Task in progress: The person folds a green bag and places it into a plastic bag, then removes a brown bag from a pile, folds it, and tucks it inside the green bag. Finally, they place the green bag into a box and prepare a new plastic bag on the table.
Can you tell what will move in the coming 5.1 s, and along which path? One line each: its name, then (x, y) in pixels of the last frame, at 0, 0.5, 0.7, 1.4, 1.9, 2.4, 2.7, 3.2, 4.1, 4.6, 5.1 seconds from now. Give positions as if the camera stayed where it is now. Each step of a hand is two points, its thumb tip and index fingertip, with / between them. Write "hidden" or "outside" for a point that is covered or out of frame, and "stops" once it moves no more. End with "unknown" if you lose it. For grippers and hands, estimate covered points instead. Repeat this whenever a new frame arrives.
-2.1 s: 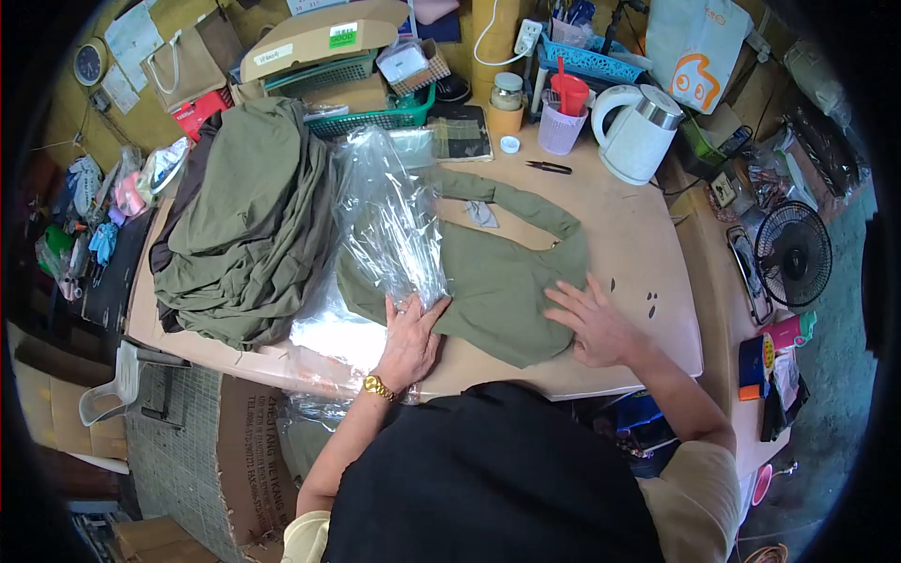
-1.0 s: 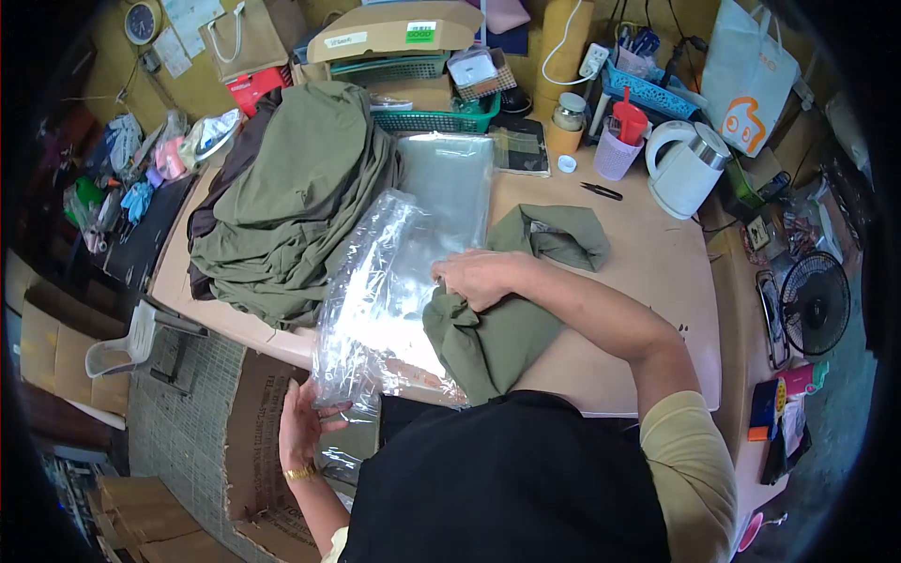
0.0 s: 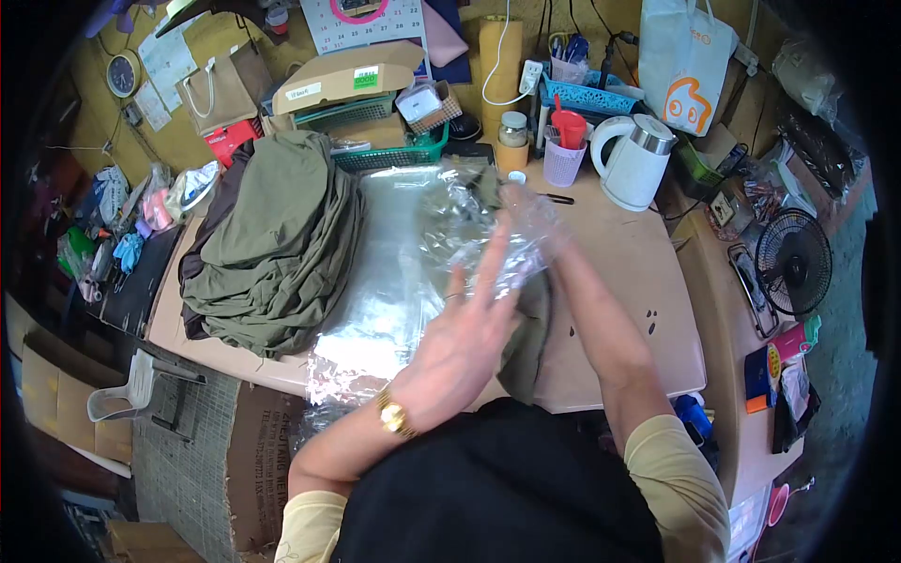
olive green cloth bag: (486, 260) (537, 341) (532, 328) (516, 317) (512, 307) (570, 291) (580, 273) (575, 301) (543, 325) (521, 327) (490, 312)
clear plastic bag: (486, 232) (488, 291) (489, 299) (481, 301) (551, 283) (581, 288) (588, 292) (579, 314) (563, 327) (547, 328) (518, 316)
left hand: (473, 329)/(501, 288) (452, 385)/(454, 332) (465, 413)/(492, 374) (529, 230)/(507, 193) (654, 301)/(664, 300) (507, 366)/(494, 320) (554, 406)/(565, 390) (464, 287)/(467, 286) (468, 316)/(458, 305) (454, 312)/(451, 307) (449, 328)/(422, 289)
right hand: (501, 216)/(493, 208) (460, 321)/(453, 296) (462, 301)/(470, 264) (442, 280)/(439, 243) (460, 281)/(462, 237) (518, 281)/(525, 247) (492, 269)/(494, 233) (487, 334)/(479, 289) (528, 271)/(536, 232) (525, 277)/(530, 235) (497, 281)/(501, 236)

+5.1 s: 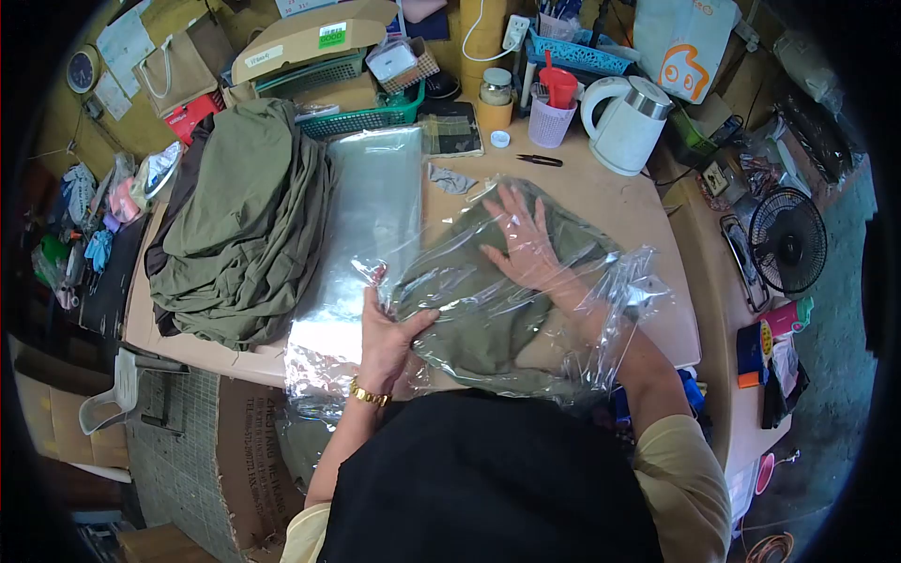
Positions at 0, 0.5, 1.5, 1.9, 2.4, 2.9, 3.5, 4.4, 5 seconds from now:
olive green cloth bag: (479, 289) (420, 273) (422, 272) (420, 262) (399, 276) (390, 270) (443, 272) (450, 282) (410, 269)
clear plastic bag: (510, 293) (454, 281) (475, 272) (448, 266) (460, 271) (432, 267) (478, 276) (482, 283) (467, 274)
left hand: (435, 311)/(401, 266) (347, 325)/(351, 317) (391, 342)/(376, 325) (372, 330)/(366, 315) (338, 345)/(319, 326) (535, 280)/(529, 238) (459, 305)/(444, 259) (415, 342)/(395, 303) (361, 317)/(332, 293)
right hand: (483, 252)/(487, 203) (548, 346)/(532, 320) (587, 311)/(569, 289) (491, 284)/(478, 263) (590, 180)/(599, 163) (488, 302)/(475, 262) (429, 237)/(427, 202) (609, 348)/(602, 328) (645, 309)/(650, 306)

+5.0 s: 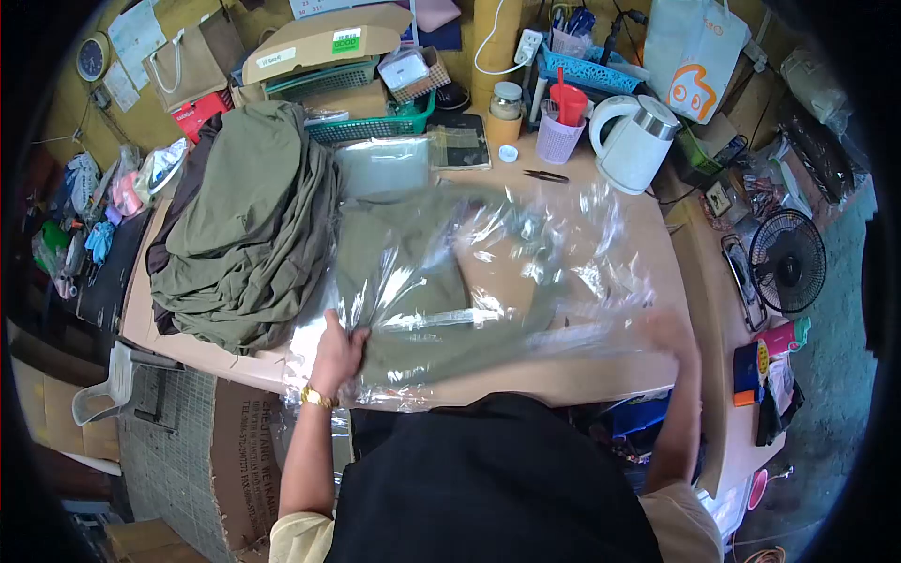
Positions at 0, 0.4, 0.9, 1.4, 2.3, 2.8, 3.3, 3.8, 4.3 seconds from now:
olive green cloth bag: (415, 281) (436, 313) (420, 288) (430, 311) (391, 309) (427, 364) (372, 295) (429, 286) (429, 286)
clear plastic bag: (472, 289) (474, 304) (458, 299) (481, 309) (445, 307) (456, 190) (453, 279) (459, 296) (457, 291)
left hand: (365, 328)/(336, 302) (443, 289)/(413, 250) (448, 303)/(411, 260) (374, 214)/(361, 189) (473, 388)/(486, 349) (425, 311)/(434, 291) (310, 350)/(277, 307) (490, 228)/(485, 219) (365, 213)/(357, 206)
right hand: (645, 328)/(650, 325) (438, 254)/(432, 237) (599, 202)/(622, 204) (576, 216)/(573, 214) (568, 278)/(580, 275) outside (621, 250)/(622, 249) (571, 246)/(568, 231) (627, 263)/(631, 258)

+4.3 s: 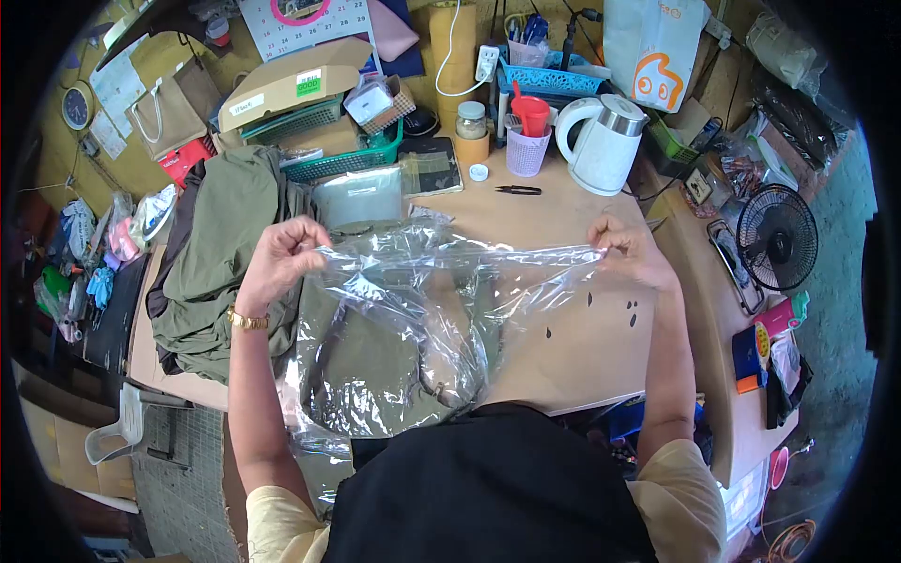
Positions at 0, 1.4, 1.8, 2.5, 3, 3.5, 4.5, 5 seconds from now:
clear plastic bag: (422, 317) (400, 323) (396, 321) (392, 321) (394, 319) (393, 318) (385, 320) (383, 319)
left hand: (330, 253)/(324, 247) (458, 295)/(449, 219) (445, 327)/(473, 300) (460, 313)/(465, 308) (461, 315)/(464, 312) (458, 309)/(459, 303) (434, 315)/(422, 315) (468, 317)/(459, 298)
right hand: (594, 269)/(598, 263) (489, 256)/(493, 255) (473, 267)/(475, 251) (494, 257)/(441, 278) (484, 263)/(443, 275) (481, 255)/(454, 260) (461, 311)/(461, 309) (464, 292)/(467, 308)

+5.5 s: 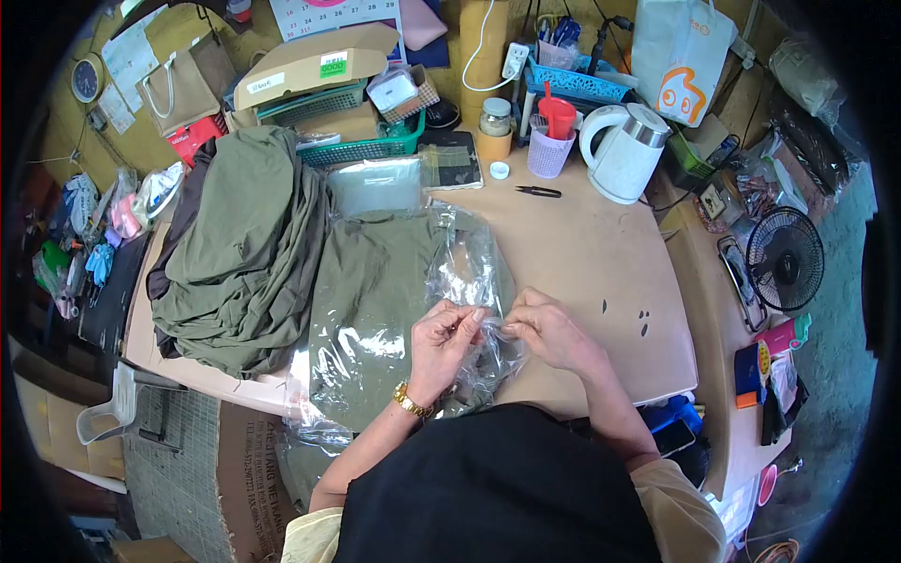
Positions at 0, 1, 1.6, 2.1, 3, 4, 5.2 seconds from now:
olive green cloth bag: (383, 310) (383, 310) (383, 310) (383, 310) hidden (419, 295) (428, 314)
clear plastic bag: (405, 317) (404, 316) (406, 319) (412, 317) (439, 309) (456, 293) (469, 311)
left hand: (479, 312)/(484, 309) (489, 328)/(487, 318) (491, 330)/(487, 315) (510, 323)/(510, 316) unknown
right hand: (513, 322)/(513, 317) (498, 319)/(496, 310) (510, 318)/(508, 314) (524, 314)/(514, 315) (566, 315)/(581, 286) (618, 192)/(621, 183) (616, 281)/(628, 270)

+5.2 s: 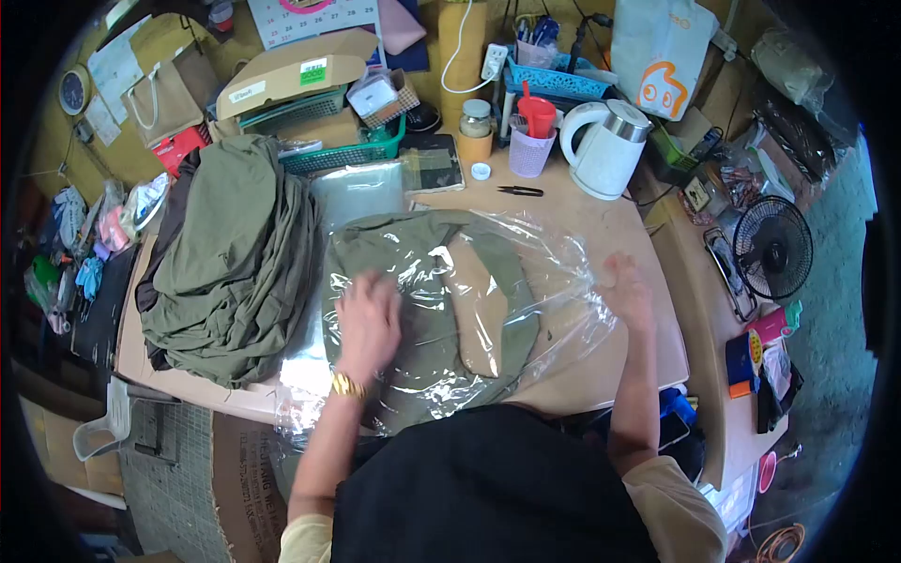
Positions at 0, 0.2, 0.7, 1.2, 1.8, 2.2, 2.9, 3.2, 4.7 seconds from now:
olive green cloth bag: (411, 317) (404, 316) (411, 314) (406, 326) (402, 334) (473, 269) (519, 309) (511, 303) (509, 302)
clear plastic bag: (453, 312) (453, 314) (454, 311) (455, 320) (446, 310) (430, 264) (460, 312) (448, 304) (435, 326)
left hand: (394, 298)/(390, 281) (360, 223)/(353, 201) (401, 237)/(386, 208) (394, 238)/(380, 209) (490, 261)/(481, 215) (260, 233)/(293, 162) (323, 293)/(302, 276) (282, 276)/(286, 286) (294, 270)/(289, 272)
right hand: (601, 277)/(613, 265) (516, 303)/(518, 269) (499, 357)/(495, 302) (499, 398)/(485, 382) (535, 208)/(511, 195) (612, 242)/(605, 200) (534, 256)/(536, 232) (502, 246)/(513, 218) (573, 282)/(592, 269)

